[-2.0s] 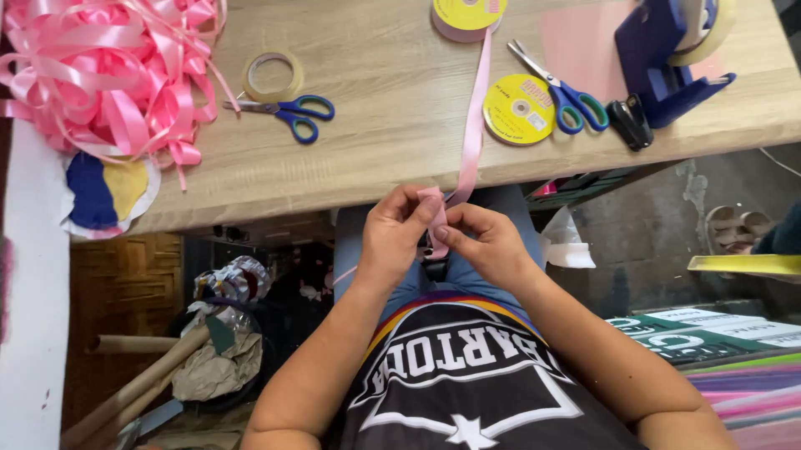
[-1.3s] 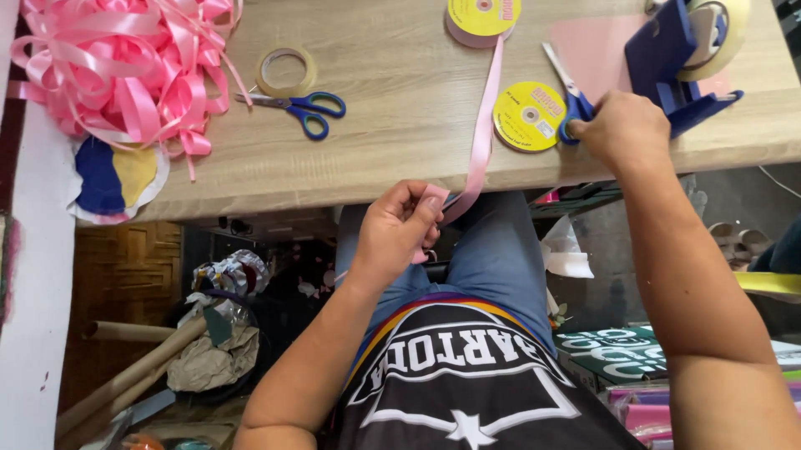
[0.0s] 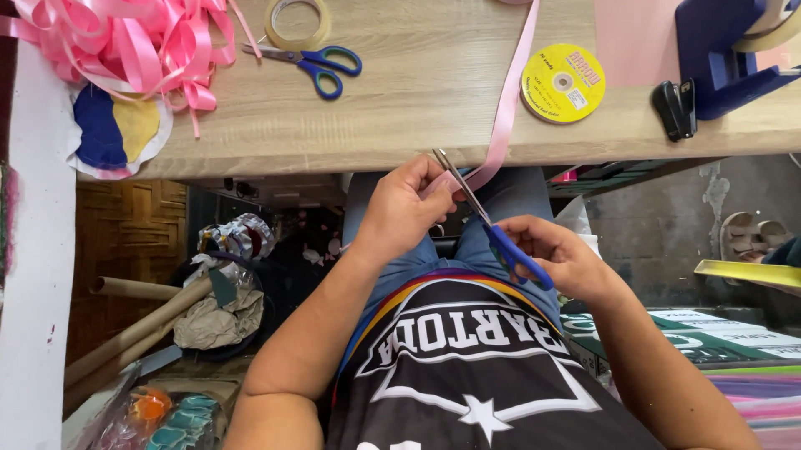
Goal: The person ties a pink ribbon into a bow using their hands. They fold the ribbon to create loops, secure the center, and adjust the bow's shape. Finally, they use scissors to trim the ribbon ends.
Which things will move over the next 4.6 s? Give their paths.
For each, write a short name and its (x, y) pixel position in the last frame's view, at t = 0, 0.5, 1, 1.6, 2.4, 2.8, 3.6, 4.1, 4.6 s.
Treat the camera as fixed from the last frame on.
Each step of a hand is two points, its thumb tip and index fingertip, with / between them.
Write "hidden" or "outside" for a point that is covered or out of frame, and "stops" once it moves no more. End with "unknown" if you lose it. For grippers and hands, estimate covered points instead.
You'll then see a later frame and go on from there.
large blue-handled scissors: (493, 230) (490, 229) (498, 210) (618, 76) (627, 77) stops
pink satin ribbon: (446, 186) (444, 187) (446, 188) (454, 204) (480, 178) (479, 201) (507, 175) (486, 183) (489, 177)
left hand: (451, 184)/(452, 189) (449, 185)/(450, 191) (445, 184)/(452, 191) (460, 193)/(455, 182) (462, 182)/(479, 173) (444, 145)/(449, 134) (475, 190)/(486, 184) (472, 176)/(471, 165) (487, 192)/(474, 176)
right hand: (515, 269)/(495, 230) (508, 269)/(490, 234) (517, 254)/(506, 218) (622, 108)/(620, 102) (474, 196)/(473, 199) (492, 256)/(493, 249) (513, 179)/(505, 176) (483, 187)/(484, 165) (494, 181)/(497, 171)

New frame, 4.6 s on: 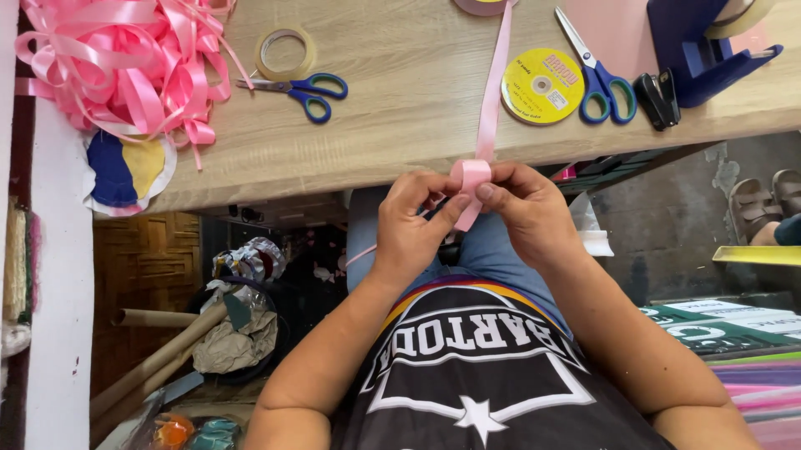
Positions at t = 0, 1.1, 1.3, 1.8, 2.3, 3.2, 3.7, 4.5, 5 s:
pink satin ribbon: (472, 183) (467, 189) (468, 188) (442, 199) (460, 193) (456, 196) (457, 195) (453, 186) (458, 181)
left hand: (470, 197)/(456, 183) (464, 199)/(454, 193) (466, 201)/(456, 194) (430, 209)/(433, 204) (454, 207)/(449, 203) (453, 208)/(448, 208) (459, 205)/(451, 207) (455, 193)/(448, 198) (457, 190)/(457, 192)
right hand: (478, 186)/(481, 176) (467, 202)/(473, 192) (469, 203)/(476, 192) (507, 211)/(512, 188) (467, 209)/(471, 203) (467, 209)/(472, 202) (467, 210)/(474, 201) (463, 200)/(467, 193) (467, 189)/(474, 187)

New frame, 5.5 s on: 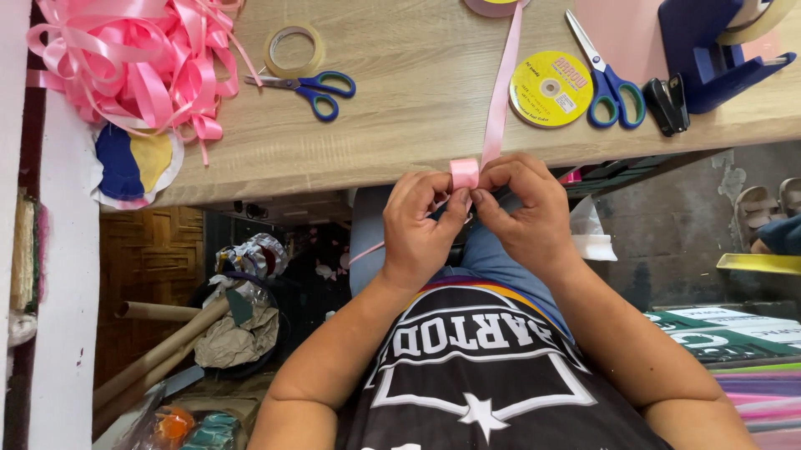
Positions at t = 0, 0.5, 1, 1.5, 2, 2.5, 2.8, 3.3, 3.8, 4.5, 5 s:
left hand: (469, 186)/(458, 192) (474, 191)/(465, 192) (478, 193)/(467, 194) (474, 196)/(467, 192) (475, 192)/(469, 186) (478, 194)/(472, 192) (475, 196)/(469, 192) (473, 204)/(468, 197) (475, 201)/(471, 189) (476, 203)/(470, 195) (480, 206)/(471, 194)

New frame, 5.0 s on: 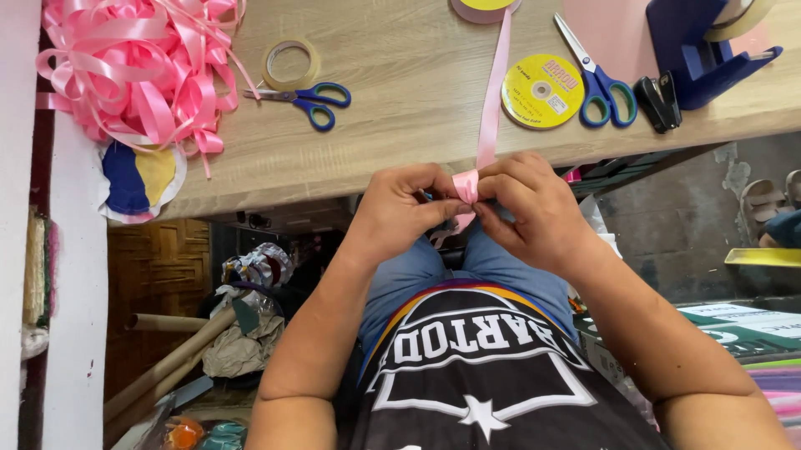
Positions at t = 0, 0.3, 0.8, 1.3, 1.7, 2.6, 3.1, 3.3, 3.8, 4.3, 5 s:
pink satin ribbon: (466, 189) (473, 185) (479, 170) (448, 156) (456, 166) (462, 177) (464, 177) (468, 175) (464, 170) stops
left hand: (472, 207)/(463, 196) (476, 203)/(468, 192) (484, 182)/(475, 173) (452, 167)/(442, 173) (458, 176)/(451, 173) (471, 190)/(462, 186) (466, 181)/(464, 177) (464, 184)/(465, 179) (464, 175)/(466, 167) (461, 174)/(463, 165) (466, 179)/(466, 175)
right hand: (473, 202)/(476, 197) (482, 194)/(483, 192) (494, 187)/(489, 179) (482, 206)/(464, 169) (504, 199)/(469, 178) (498, 218)/(478, 191) (465, 207)/(475, 185) (473, 190)/(484, 187) (468, 191)/(475, 183) (471, 194)/(480, 182) (476, 181)/(483, 167)

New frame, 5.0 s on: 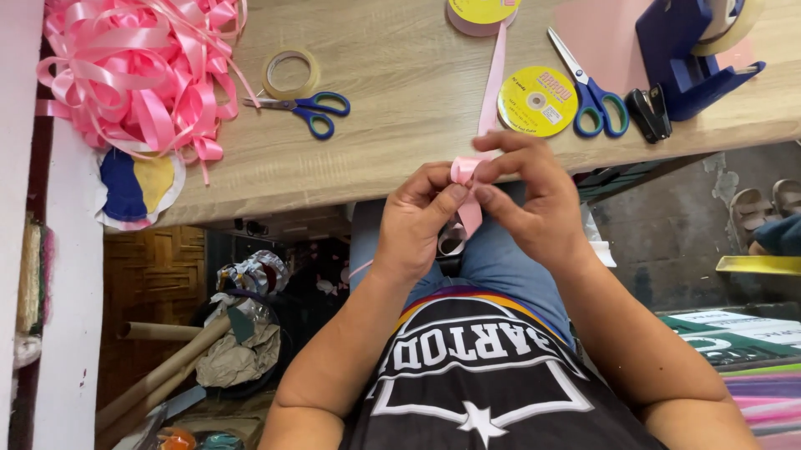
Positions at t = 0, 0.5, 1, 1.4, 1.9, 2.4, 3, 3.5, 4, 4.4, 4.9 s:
pink satin ribbon: (466, 176) (457, 173) (460, 180) (466, 181) (471, 183) (462, 173) (450, 188) (460, 197) (464, 191) (467, 189) (471, 187)
left hand: (466, 188)/(466, 184) (462, 187)/(455, 181) (464, 193)/(460, 189) (463, 188)/(464, 189) (465, 192)/(470, 185) (448, 175)/(452, 169) (445, 186)/(448, 181) (452, 191)/(455, 192) (454, 189)/(457, 191) (458, 185)/(459, 188) (465, 184)/(465, 187)
right hand: (476, 190)/(482, 176) (474, 196)/(469, 183) (486, 224)/(469, 196) (474, 207)/(479, 181) (469, 194)/(481, 192) (469, 208)/(478, 192) (503, 227)/(498, 224) (471, 193)/(507, 182) (472, 194)/(480, 188) (473, 194)/(480, 186) (477, 184)/(480, 179)

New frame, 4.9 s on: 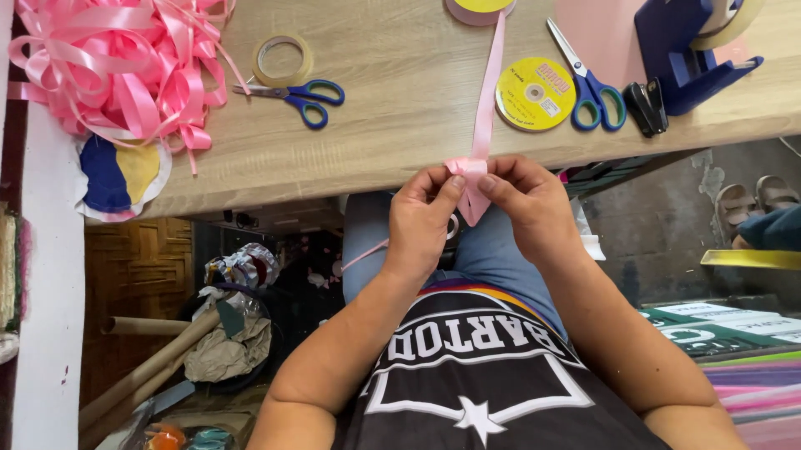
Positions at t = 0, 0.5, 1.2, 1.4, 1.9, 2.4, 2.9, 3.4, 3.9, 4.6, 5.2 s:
left hand: (463, 176)/(463, 179) (464, 175)/(467, 179) (470, 184)/(471, 184) (471, 185)/(473, 185) (471, 185)/(473, 188) (468, 187)/(472, 190) (466, 190)/(468, 198) (466, 190)/(467, 198) (468, 191)/(464, 196) (462, 188)/(465, 194) (464, 183)/(461, 186)
right hand: (476, 176)/(479, 171) (470, 181)/(476, 178) (480, 185)/(490, 181) (480, 185)/(492, 183) (481, 189)/(488, 188) (477, 192)/(492, 186) (481, 195)/(485, 191) (478, 195)/(486, 192) (480, 194)/(484, 192) (470, 189)/(479, 187) (472, 187)/(477, 184)

